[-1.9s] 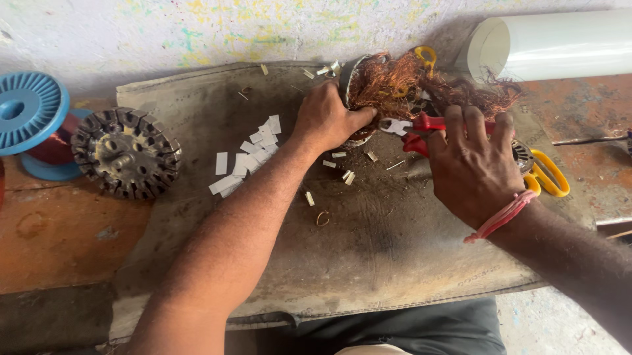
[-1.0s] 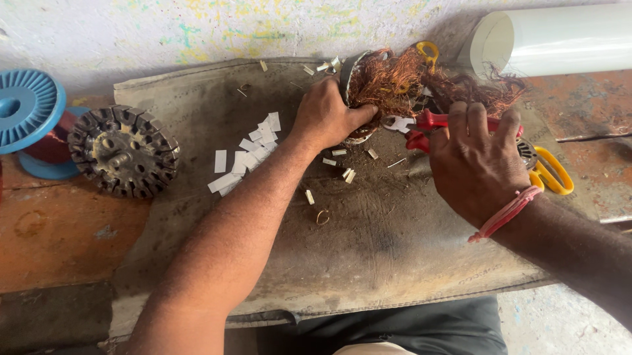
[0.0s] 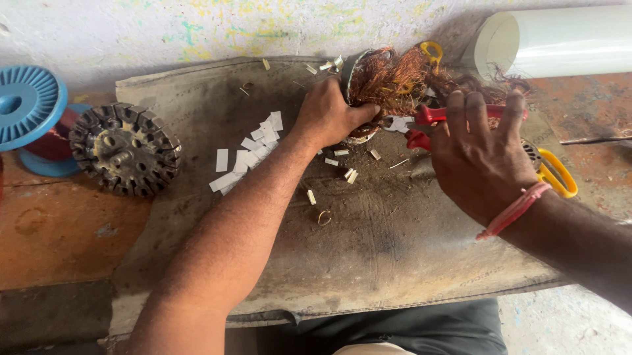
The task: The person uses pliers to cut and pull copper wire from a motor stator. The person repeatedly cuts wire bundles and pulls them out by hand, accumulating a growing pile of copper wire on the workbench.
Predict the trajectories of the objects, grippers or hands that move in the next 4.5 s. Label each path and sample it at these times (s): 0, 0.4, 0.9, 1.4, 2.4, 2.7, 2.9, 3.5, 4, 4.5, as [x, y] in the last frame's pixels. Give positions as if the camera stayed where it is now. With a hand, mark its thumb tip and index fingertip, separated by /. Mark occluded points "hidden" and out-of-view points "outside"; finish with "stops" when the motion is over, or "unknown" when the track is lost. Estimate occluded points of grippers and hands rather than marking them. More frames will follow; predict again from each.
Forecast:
red-handled pliers: [421, 125] [423, 126] [423, 134] [424, 129] [417, 132] [415, 138] [423, 148] hidden hidden [435, 170]
small copper-wound motor stator: [362, 95] [365, 95] [365, 97] [365, 96] [366, 99] [371, 96] [364, 94] [359, 104] [359, 100] [349, 105]
tangled copper wire bundle: [394, 77] [396, 77] [396, 80] [396, 79] [398, 82] [404, 79] [398, 77] [399, 74] [404, 78] [450, 92]
left hand: [380, 110]/[350, 92] [382, 109]/[351, 88] [379, 112]/[351, 94] [376, 111]/[350, 90] [377, 110]/[365, 92] [372, 107]/[360, 94] [372, 105]/[365, 99] [360, 86]/[348, 72] [336, 54]/[341, 89] [333, 49]/[334, 67]
right hand: [446, 151]/[455, 130] [446, 150]/[461, 136] [446, 154]/[451, 138] [448, 158]/[464, 146] [441, 146]/[444, 123] [427, 156]/[434, 136] [423, 170]/[436, 174] [400, 126]/[412, 101] [396, 113]/[409, 119] [517, 81]/[505, 104]

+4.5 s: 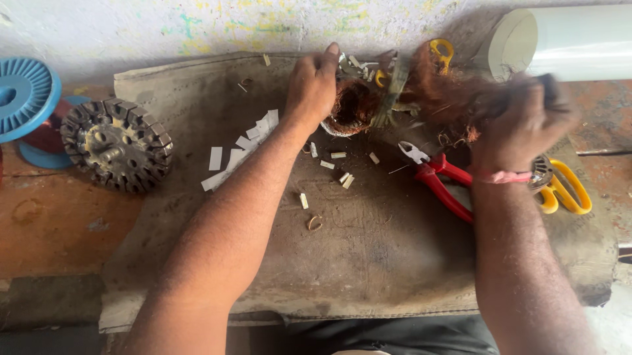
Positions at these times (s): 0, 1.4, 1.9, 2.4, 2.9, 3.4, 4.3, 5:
small copper-wound motor stator: [350, 104] [348, 100] [338, 105] [331, 97] [335, 105] [347, 104] [351, 105] [356, 102]
tangled copper wire bundle: [454, 94] [441, 101] [436, 98] [442, 93] [445, 95] [456, 101] [463, 105] [462, 106]
left hand: [333, 45]/[335, 64] [355, 48]/[341, 61] [343, 49]/[330, 69] [317, 45]/[318, 61] [341, 53]/[330, 71] [355, 64]/[354, 75] [356, 72]/[353, 74] [366, 87]/[360, 89]
right hand: [527, 84]/[513, 109] [427, 102]/[434, 115] [446, 95]/[448, 100] [393, 133]/[405, 81] [449, 107]/[455, 101] [384, 113]/[394, 99] [363, 146]/[375, 136] [364, 151]/[368, 144]

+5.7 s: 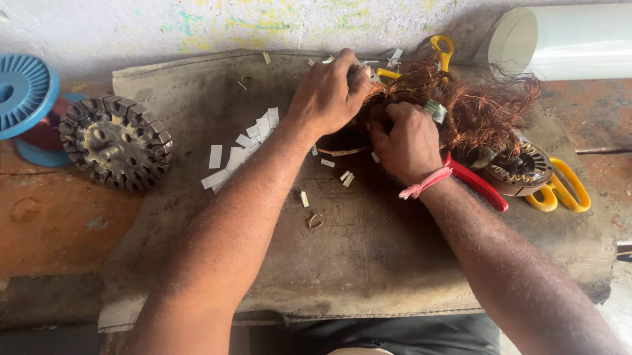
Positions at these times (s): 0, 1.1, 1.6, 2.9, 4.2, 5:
tangled copper wire bundle: [462, 108] [461, 109] [469, 106] [469, 105] [448, 100] [467, 106]
left hand: [365, 70]/[355, 77] [368, 73]/[356, 80] [368, 72]/[359, 73] [368, 67]/[361, 75] [369, 71]/[358, 78] [373, 72]/[371, 68]
right hand: [374, 126]/[381, 122] [364, 123]/[373, 117] [376, 107]/[385, 109] [378, 95]/[383, 97] [458, 69]/[458, 71] [367, 127]/[363, 112]

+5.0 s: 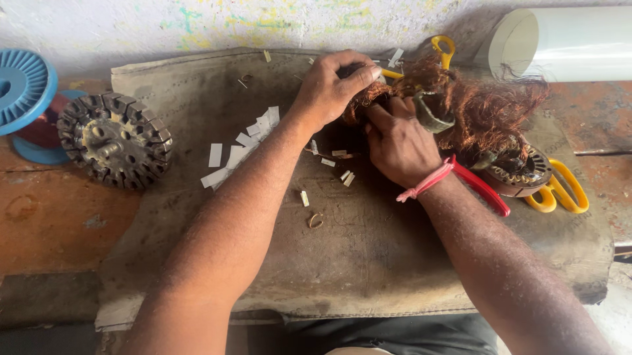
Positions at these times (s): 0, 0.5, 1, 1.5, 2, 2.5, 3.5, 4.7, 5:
right hand: [370, 129]/[366, 114] [383, 108]/[390, 81] [375, 126]/[381, 118] [370, 131]/[377, 119] [388, 98]/[396, 103] [411, 104]/[403, 103] [373, 127]/[380, 122] [374, 123]/[378, 113] [389, 118]/[394, 117]

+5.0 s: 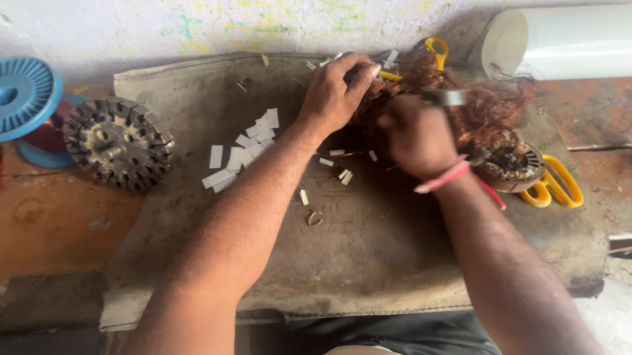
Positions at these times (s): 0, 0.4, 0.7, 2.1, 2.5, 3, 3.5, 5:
small copper-wound motor stator: [365, 101] [364, 98] [347, 92] [325, 88] stops
tangled copper wire bundle: [469, 106] [464, 85] [463, 83] [510, 53] [435, 49] [397, 43] [392, 38] [443, 38]
left hand: [377, 69]/[373, 63] [366, 63]/[367, 61] [341, 52]/[341, 54] [450, 115]/[431, 29] [433, 53]/[435, 33] [395, 36]/[394, 32] [400, 33]/[401, 11] [425, 80]/[421, 38]
right hand: [392, 112]/[396, 111] [500, 61]/[492, 76] [505, 75]/[500, 58] [511, 71]/[529, 17] [416, 117]/[430, 70] [458, 111]/[461, 69] [544, 39]/[530, 44] [472, 88]/[450, 48]

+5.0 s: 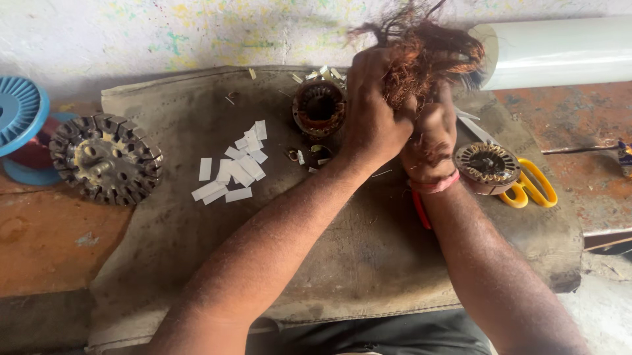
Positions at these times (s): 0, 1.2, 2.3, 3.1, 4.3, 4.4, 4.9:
tangled copper wire bundle: [420, 59] [409, 99] [427, 85] [395, 67] [414, 108] [410, 107] [422, 101]
left hand: [406, 97]/[400, 59] [405, 93]/[403, 90] [448, 168]/[396, 52] [393, 88]/[380, 57] [429, 151]/[420, 50] [423, 164]/[420, 60] [406, 152]/[410, 74]
right hand: [448, 104]/[426, 67] [487, 87]/[452, 54] [445, 84]/[431, 72] [418, 98]/[443, 62] [394, 122]/[402, 89] [395, 123]/[404, 94] [402, 119]/[412, 85]

